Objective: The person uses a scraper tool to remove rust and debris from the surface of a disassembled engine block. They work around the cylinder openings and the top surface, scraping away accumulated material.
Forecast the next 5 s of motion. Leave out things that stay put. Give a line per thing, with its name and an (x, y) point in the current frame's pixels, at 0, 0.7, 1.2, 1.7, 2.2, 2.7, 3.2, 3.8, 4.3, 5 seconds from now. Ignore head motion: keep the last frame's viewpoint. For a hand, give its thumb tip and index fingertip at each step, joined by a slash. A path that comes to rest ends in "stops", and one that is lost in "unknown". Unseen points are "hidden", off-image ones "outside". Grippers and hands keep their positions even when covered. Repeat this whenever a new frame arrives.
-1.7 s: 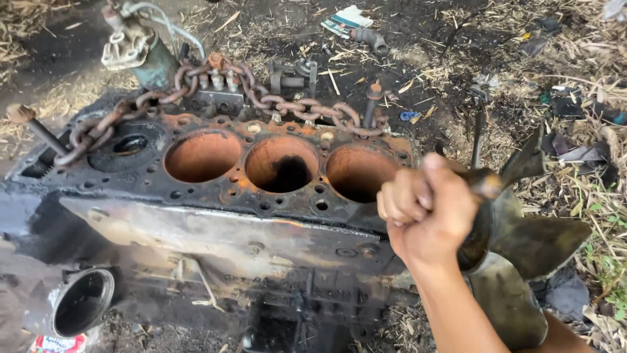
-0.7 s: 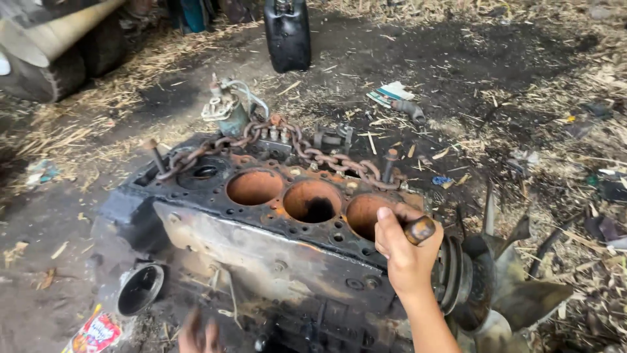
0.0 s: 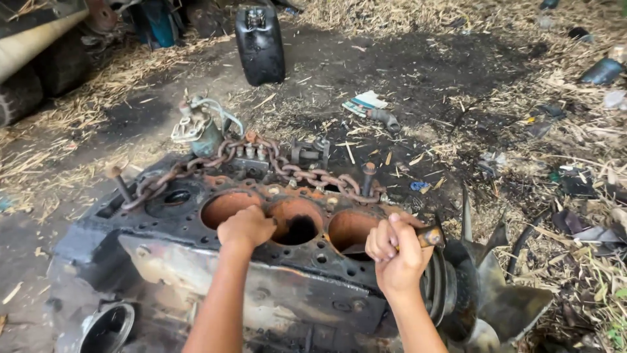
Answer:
wooden-handled metal scraper: (397, 243) (401, 251) (384, 250) (396, 238) (391, 236) (392, 235) (393, 238) (383, 241) (405, 241) (400, 235)
left hand: (272, 222)/(257, 220) (267, 215)/(254, 214) stops
right hand: (392, 219)/(394, 244) (395, 230)/(399, 261) (367, 232)/(378, 259) (391, 216)/(401, 245) (378, 220)/(388, 235) (388, 212)/(397, 236) (386, 221)/(389, 232) (370, 221)/(383, 246) (399, 219)/(406, 239) (390, 212)/(402, 239)

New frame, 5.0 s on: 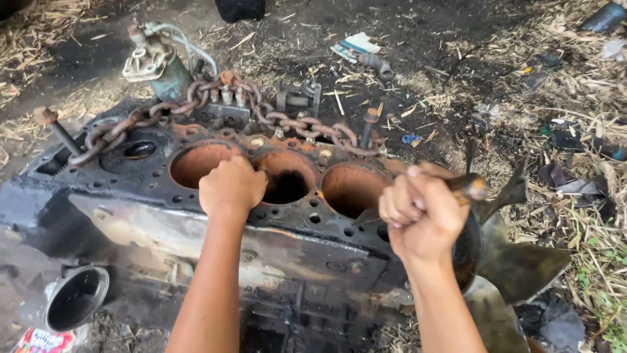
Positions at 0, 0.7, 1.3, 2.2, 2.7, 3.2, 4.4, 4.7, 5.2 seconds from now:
wooden-handled metal scraper: (421, 201) (405, 206) (386, 211) (409, 211) (404, 208) (401, 207) (409, 204) (420, 206) (399, 204)
right hand: (412, 175)/(423, 205) (395, 186)/(409, 213) (367, 196)/(384, 218) (394, 190)/(410, 217) (396, 195)/(402, 219) (388, 186)/(402, 212) (401, 187)/(403, 199) (406, 187)/(423, 215) (384, 183)/(401, 208)

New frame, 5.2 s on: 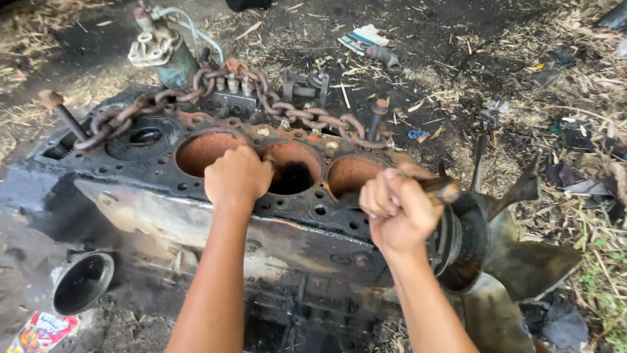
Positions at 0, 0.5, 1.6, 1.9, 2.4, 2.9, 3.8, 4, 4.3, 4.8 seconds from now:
wooden-handled metal scraper: (402, 198) (402, 201) (414, 188) (406, 194) (429, 196) (401, 198) (425, 205) (400, 200) (401, 198) (436, 198)
right hand: (387, 177)/(403, 203) (385, 185)/(398, 207) (406, 165)/(423, 191) (393, 176)/(411, 201) (420, 176)/(436, 202) (386, 182)/(403, 205) (418, 187)/(433, 213) (386, 180)/(403, 208) (384, 182)/(403, 206) (429, 181)/(445, 205)

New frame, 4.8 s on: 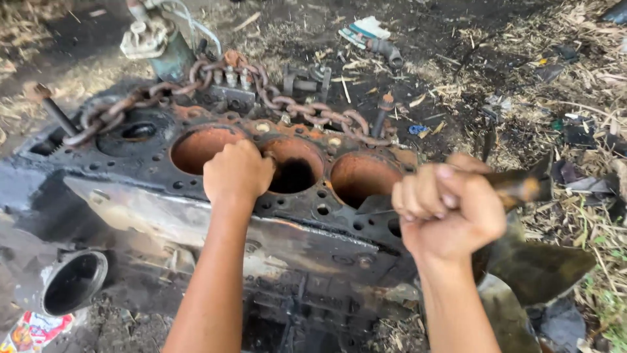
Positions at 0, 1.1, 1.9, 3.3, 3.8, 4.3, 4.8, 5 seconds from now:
wooden-handled metal scraper: (449, 197) (414, 189) (432, 195) (405, 191) (435, 193) (422, 187) (401, 189) (428, 192)
right hand: (443, 179)/(458, 204) (398, 174)/(416, 198) (424, 173)/(439, 200) (381, 174)/(404, 204) (427, 171)/(441, 201) (417, 163)/(426, 188) (386, 173)/(403, 194) (415, 171)/(433, 192)

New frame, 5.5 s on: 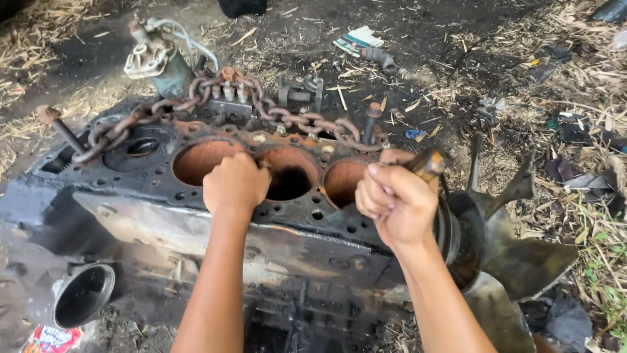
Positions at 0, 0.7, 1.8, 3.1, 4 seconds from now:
wooden-handled metal scraper: (399, 188) (402, 199) (399, 185) (406, 198) (406, 202)
right hand: (377, 170)/(400, 194) (376, 181)/(395, 203) (449, 153)/(421, 144) (433, 152)/(409, 194) (415, 162)/(403, 193)

